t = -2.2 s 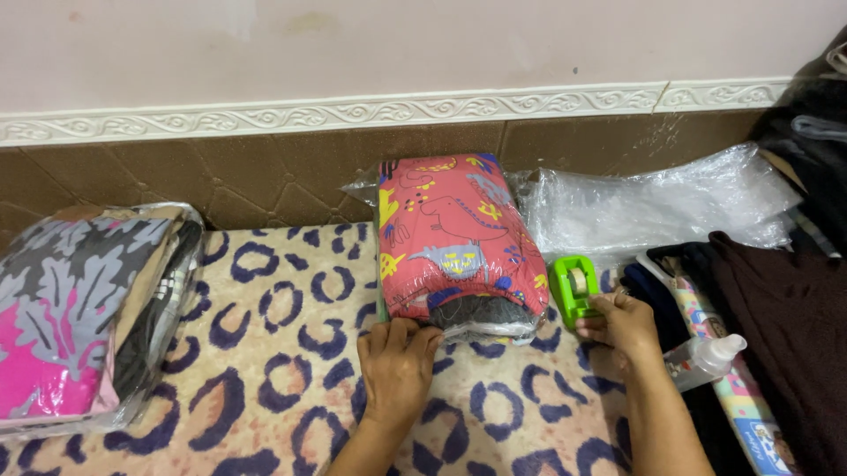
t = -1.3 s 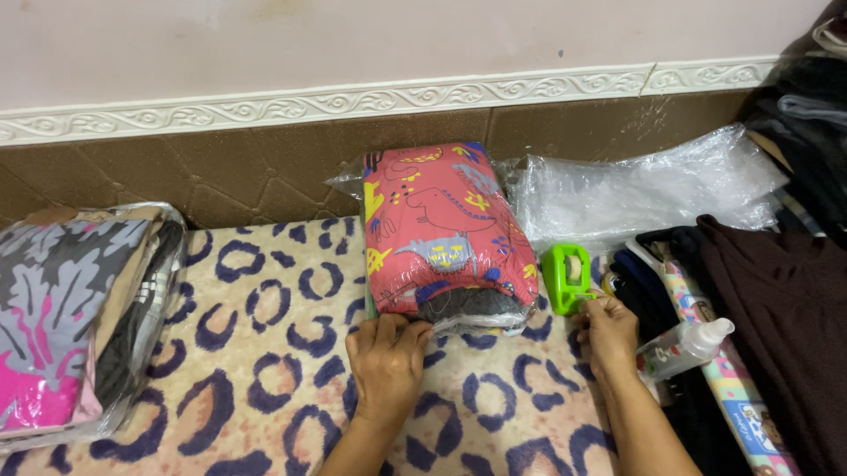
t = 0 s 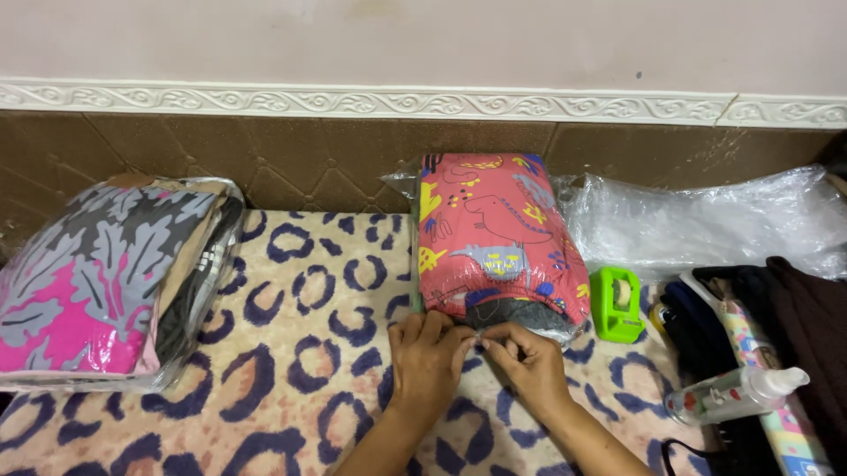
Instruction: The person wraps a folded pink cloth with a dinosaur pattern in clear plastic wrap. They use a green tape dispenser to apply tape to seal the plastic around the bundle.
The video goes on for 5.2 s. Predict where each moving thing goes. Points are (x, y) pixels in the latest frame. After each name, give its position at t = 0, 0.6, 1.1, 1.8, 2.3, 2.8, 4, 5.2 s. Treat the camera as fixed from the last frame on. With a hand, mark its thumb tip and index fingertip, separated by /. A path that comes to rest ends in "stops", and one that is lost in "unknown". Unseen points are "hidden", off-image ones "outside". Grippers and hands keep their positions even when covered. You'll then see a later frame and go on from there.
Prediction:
pink dinosaur-print cloth bundle in clear plastic: (498, 241) (498, 242) (498, 240) (499, 240) (497, 241) (499, 241) (499, 242) (483, 261)
left hand: (472, 340)/(467, 333) (472, 340)/(471, 334) (471, 342)/(470, 331) (475, 341)/(470, 326) (473, 346)/(470, 334) (473, 346)/(469, 340) (468, 342)/(468, 334) (445, 334)/(395, 277)
right hand: (488, 346)/(485, 341) (488, 342)/(486, 331) (490, 343)/(488, 331) (490, 343)/(490, 336) (490, 349)/(491, 328) (491, 350)/(481, 338) (483, 342)/(486, 341) (537, 317)/(530, 292)

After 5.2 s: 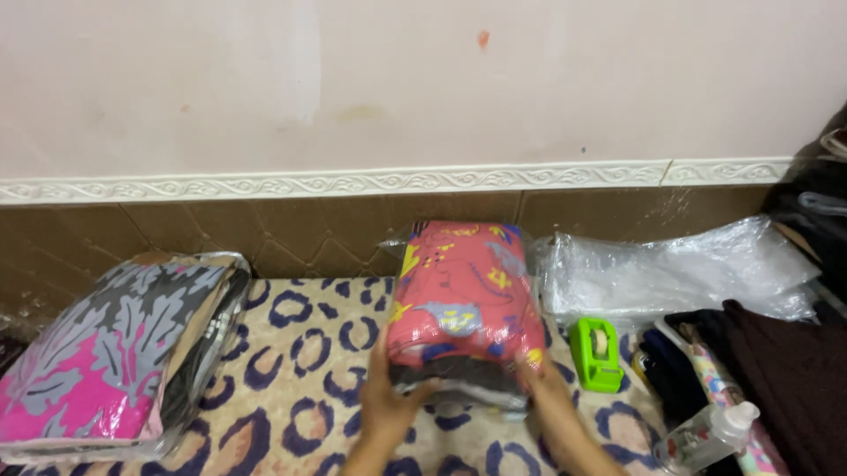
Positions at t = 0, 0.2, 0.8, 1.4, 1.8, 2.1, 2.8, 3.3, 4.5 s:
pink dinosaur-print cloth bundle in clear plastic: (464, 308) (434, 328) (419, 344) (422, 337) (422, 347) (413, 348) (435, 338) (468, 319) (465, 307)
left hand: (432, 379)/(384, 326) (337, 358)/(311, 325) (299, 371)/(282, 367) (338, 339)/(350, 310) (349, 344)/(353, 311) (335, 345)/(346, 314) (410, 442)/(375, 366) (423, 397)/(425, 348) (566, 353)/(557, 352)
right hand: (517, 359)/(513, 337) (450, 447)/(465, 381) (494, 368)/(504, 323) (458, 277)/(456, 214) (409, 322)/(398, 272) (385, 358)/(378, 316) (509, 424)/(515, 357) (528, 397)/(540, 347) (580, 428)/(585, 424)

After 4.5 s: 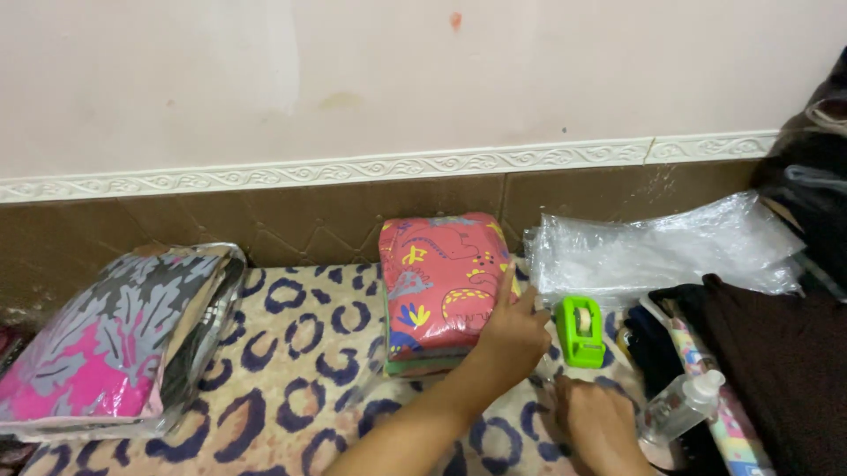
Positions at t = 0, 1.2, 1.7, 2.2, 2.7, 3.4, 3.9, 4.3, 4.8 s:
left hand: (543, 331)/(535, 331) (494, 380)/(478, 361) (489, 369)/(484, 369) (487, 371)/(490, 360) (491, 364)/(484, 361) (497, 382)/(494, 360) (502, 372)/(499, 363) (503, 371)/(504, 371) (502, 365)/(498, 359)
right hand: (562, 404)/(567, 400) (507, 383)/(504, 369) (517, 377)/(517, 366) (513, 371)/(510, 364) (507, 368)/(516, 368) (509, 365)/(505, 354) (505, 355)/(518, 363) (508, 352)/(517, 362) (517, 363)/(519, 365)

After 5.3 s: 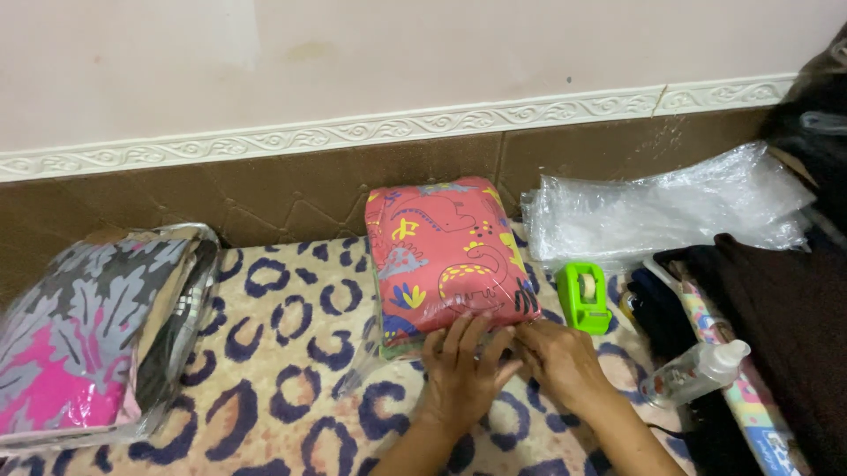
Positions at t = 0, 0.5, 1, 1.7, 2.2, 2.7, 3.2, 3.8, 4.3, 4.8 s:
left hand: (517, 352)/(506, 327) (506, 342)/(509, 334) (512, 339)/(496, 332) (505, 331)/(495, 329) (505, 328)/(489, 333) (504, 329)/(492, 331) (504, 328)/(493, 329) (506, 331)/(492, 330) (506, 335)/(494, 331) (506, 338)/(498, 329)
right hand: (524, 349)/(516, 340) (555, 332)/(546, 318) (600, 315)/(608, 303) (603, 308)/(603, 314) (605, 308)/(597, 310) (605, 319)/(598, 317) (605, 323)/(601, 326) (602, 321)/(603, 328) (599, 334)/(601, 335) (529, 362)/(525, 357)

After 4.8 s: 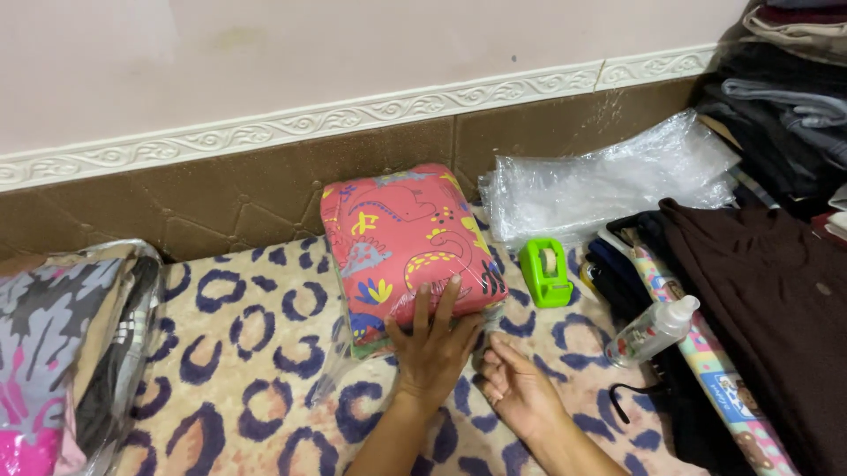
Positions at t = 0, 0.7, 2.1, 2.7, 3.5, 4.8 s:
left hand: (477, 320)/(469, 312) (472, 322)/(470, 309) (460, 324)/(470, 295) (355, 390)/(312, 358) (359, 383)/(374, 354) (370, 358)/(372, 359)
right hand: (501, 342)/(496, 337) (488, 327)/(480, 330) (490, 334)/(476, 329) (463, 379)/(446, 363) (384, 422)/(369, 398) (418, 374)/(410, 370)

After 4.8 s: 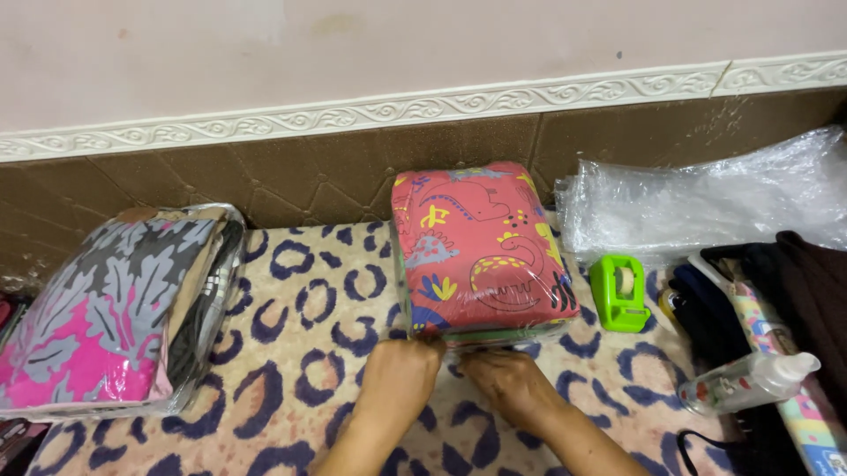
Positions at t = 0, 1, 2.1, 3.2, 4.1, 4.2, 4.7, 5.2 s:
left hand: (425, 352)/(427, 353) (434, 368)/(427, 365) (413, 361)/(419, 357) (427, 359)/(428, 357) (430, 348)/(445, 338) stops
right hand: (472, 377)/(463, 371) (445, 376)/(443, 357) (441, 371)/(435, 357) (451, 359)/(450, 352) (635, 302)/(640, 294) (648, 310)/(657, 292) (638, 305)/(643, 304) (641, 299)/(633, 302)

